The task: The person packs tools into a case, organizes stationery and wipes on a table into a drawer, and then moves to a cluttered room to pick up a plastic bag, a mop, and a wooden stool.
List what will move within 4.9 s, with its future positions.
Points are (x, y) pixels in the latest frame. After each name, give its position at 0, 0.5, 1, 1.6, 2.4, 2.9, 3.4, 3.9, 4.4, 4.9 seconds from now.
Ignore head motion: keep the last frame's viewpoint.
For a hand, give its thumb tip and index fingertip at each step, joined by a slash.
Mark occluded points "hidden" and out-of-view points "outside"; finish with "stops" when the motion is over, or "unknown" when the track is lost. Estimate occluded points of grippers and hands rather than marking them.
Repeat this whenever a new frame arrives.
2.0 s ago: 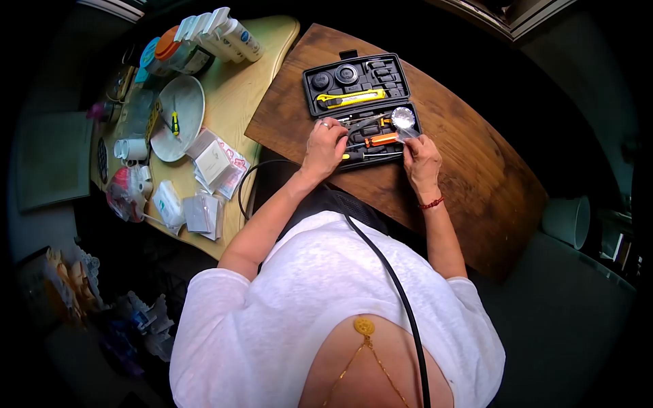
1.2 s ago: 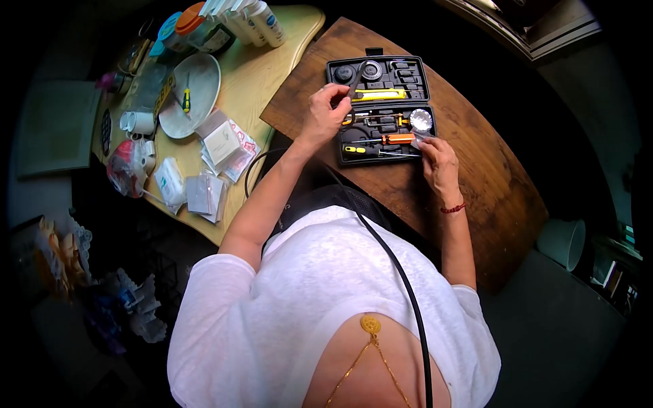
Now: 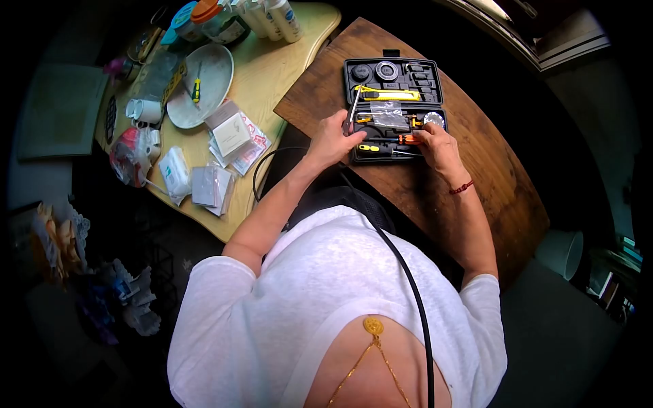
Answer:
black-handled scissors: (351, 114) (370, 105) (320, 100) (323, 104) (317, 97) (361, 112) (374, 114) (362, 108) (399, 112) (400, 86)
small clear plastic bag: (387, 114) (392, 121) (350, 99) (350, 104) (345, 95) (375, 122) (374, 125) (379, 123) (391, 128) (391, 128)
orange-handled screwdriver: (408, 139) (455, 166) (383, 145) (377, 124) (424, 137) (414, 139) (421, 137) stops
left hand: (364, 134)/(349, 130) (384, 116)/(379, 118) (339, 100)/(338, 101) (338, 109)/(338, 112) (337, 102)/(336, 104) (368, 131)/(364, 124) (371, 130)/(368, 116) (363, 123)/(358, 118) (385, 120)/(395, 113) (389, 85)/(400, 83)
right hand: (422, 144)/(419, 136) (448, 177)/(454, 160) (380, 146)/(374, 145) (387, 150)/(386, 145) (426, 132)/(436, 128) (424, 144)/(434, 136) (380, 148)/(384, 134) (430, 148)/(433, 142) (443, 156)/(443, 152) (448, 165)/(448, 160)

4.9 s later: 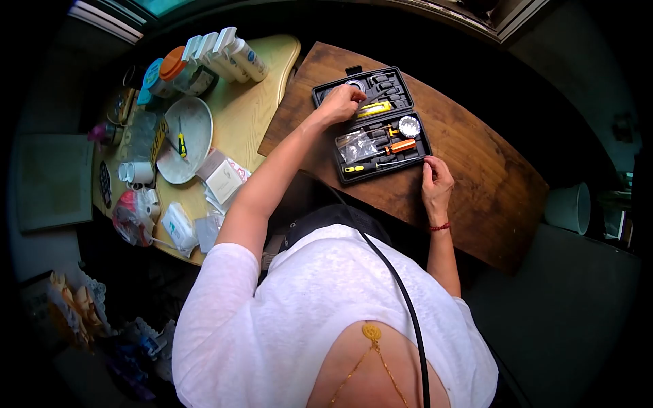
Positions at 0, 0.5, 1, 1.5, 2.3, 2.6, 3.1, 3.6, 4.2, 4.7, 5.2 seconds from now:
black-handled scissors: (366, 101) (371, 100) (364, 105) (356, 106) (366, 141) (368, 143) (368, 146) (372, 143) (354, 133) (364, 141) (365, 141)
left hand: (356, 103)/(366, 98) (362, 102)/(367, 102) (357, 121)/(355, 103) (352, 120)/(346, 101) (358, 156)/(352, 139) (360, 160)/(355, 141) (359, 159)/(354, 142) (370, 159)/(364, 140) (348, 151)/(338, 136) (358, 157)/(350, 142) (358, 157)/(351, 138)
right hand: (429, 164)/(428, 160) (433, 164)/(433, 159) (431, 161)/(432, 153) (430, 162)/(430, 154) (429, 162)/(428, 156) (425, 147)/(422, 138) (424, 137)/(425, 130) (408, 139)/(408, 133) (415, 137)/(416, 132) (415, 140)/(417, 132) unknown

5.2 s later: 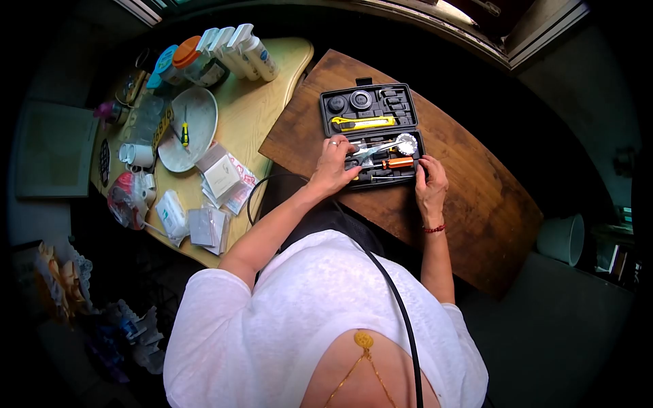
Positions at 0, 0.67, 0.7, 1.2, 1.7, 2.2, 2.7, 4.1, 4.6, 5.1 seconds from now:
black plastic tool case: (372, 134) (372, 134) (372, 134) (372, 134) (374, 135) (378, 137) (372, 139) (384, 159) (379, 158) (395, 154)
black-handled scissors: (365, 152) (367, 121) (365, 122) (364, 121) (364, 121) (364, 121) (362, 122) hidden hidden hidden
left hand: (357, 167)/(352, 148) (359, 134)/(354, 116) (358, 135)/(354, 116) (337, 116)/(325, 103) (327, 97)/(330, 92) (332, 98)/(332, 91) (332, 98)/(331, 92) (365, 193)/(376, 155) (365, 191)/(379, 158) (363, 168)/(373, 143)

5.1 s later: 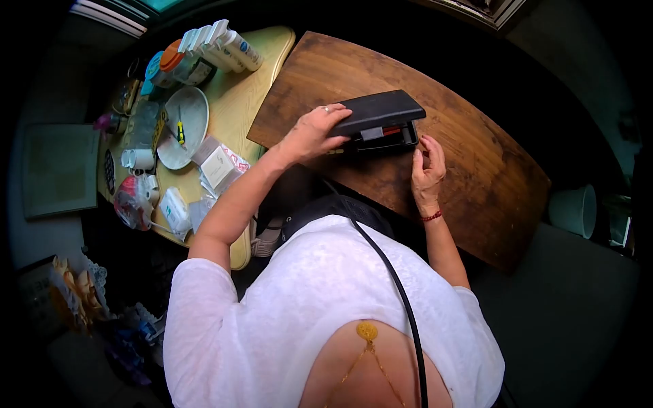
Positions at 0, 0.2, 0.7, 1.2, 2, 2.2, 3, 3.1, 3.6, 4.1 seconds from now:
black plastic tool case: (375, 120) (366, 118) (360, 108) (367, 112) (368, 114) stops
black-handled scissors: hidden (361, 130) (356, 128) (333, 123) (362, 121) (358, 127) (358, 129) (358, 129) (354, 122) (322, 135)
shiny wrapped tape roll: (386, 108) (386, 108) (386, 108) (386, 108) (386, 108) (386, 108) (403, 111) stops
left hand: (342, 137)/(349, 110) (335, 97)/(332, 88) (332, 75)/(329, 75) (335, 75)/(332, 78) (332, 74)/(330, 76) (332, 75)/(329, 76) (324, 89)/(315, 73) (341, 115)/(335, 98) (349, 133)/(343, 117) (316, 137)/(313, 130)
right hand: (421, 151)/(424, 139) (406, 148)/(407, 139) (374, 129)/(370, 123) (351, 126)/(345, 121) (381, 122)/(374, 118) (379, 126)/(373, 120) (416, 125)/(413, 118) (415, 125)/(412, 118) (416, 108)/(411, 100) (410, 105)/(416, 92)

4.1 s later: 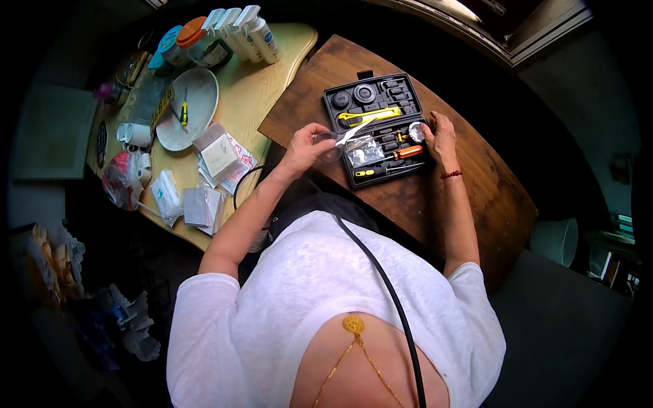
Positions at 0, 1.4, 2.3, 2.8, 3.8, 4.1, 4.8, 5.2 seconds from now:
black plastic tool case: (377, 129) (377, 129) (380, 127) (386, 133) (392, 152) (392, 151) (394, 134) (388, 136)
black-handled scissors: (342, 140) (393, 161) (321, 140) (304, 136) (374, 181) (374, 183) (370, 154) (363, 173)
left hand: (337, 141)/(334, 134) (386, 171)/(389, 153) (305, 136)/(311, 129) (298, 126)/(309, 117) (366, 154)/(373, 153) (367, 155)/(372, 154) (356, 130)/(362, 128) (355, 147)/(361, 143)
right hand: (425, 125)/(432, 113) (412, 169)/(415, 162) (418, 97)/(420, 91) (433, 103)/(429, 94) (405, 154)/(417, 127) (404, 181)/(400, 134) (387, 161)/(390, 115) (385, 131)/(393, 98)

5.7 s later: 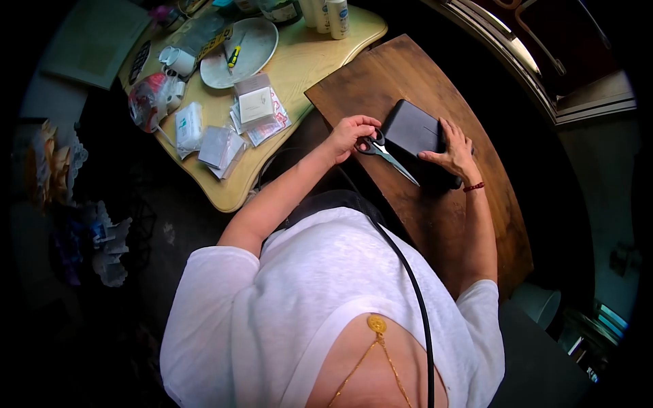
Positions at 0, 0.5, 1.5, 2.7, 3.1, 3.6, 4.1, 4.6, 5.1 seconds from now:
black plastic tool case: (422, 143) (401, 150) (369, 154) (294, 137) (275, 146) (281, 168) (283, 180) (272, 192) (289, 202)
black-handled scissors: (385, 153) (380, 134) (368, 143) (292, 134) (266, 138) (262, 159) (263, 171) (252, 188) (268, 192)
left hand: (372, 128)/(379, 126) (366, 137)/(370, 129) (357, 149)/(336, 135) (281, 130)/(292, 127) (263, 137)/(274, 132) (262, 154)/(273, 155) (262, 166)/(276, 166) (252, 180)/(267, 180) (266, 184)/(285, 188)
right hand: (421, 155)/(441, 120) (393, 148)/(427, 149) (372, 158)/(392, 168) (291, 147)/(309, 136) (294, 155)/(299, 151) (381, 241)/(378, 239) (407, 253)/(407, 248) (385, 255)/(383, 254) (399, 292)/(398, 288)

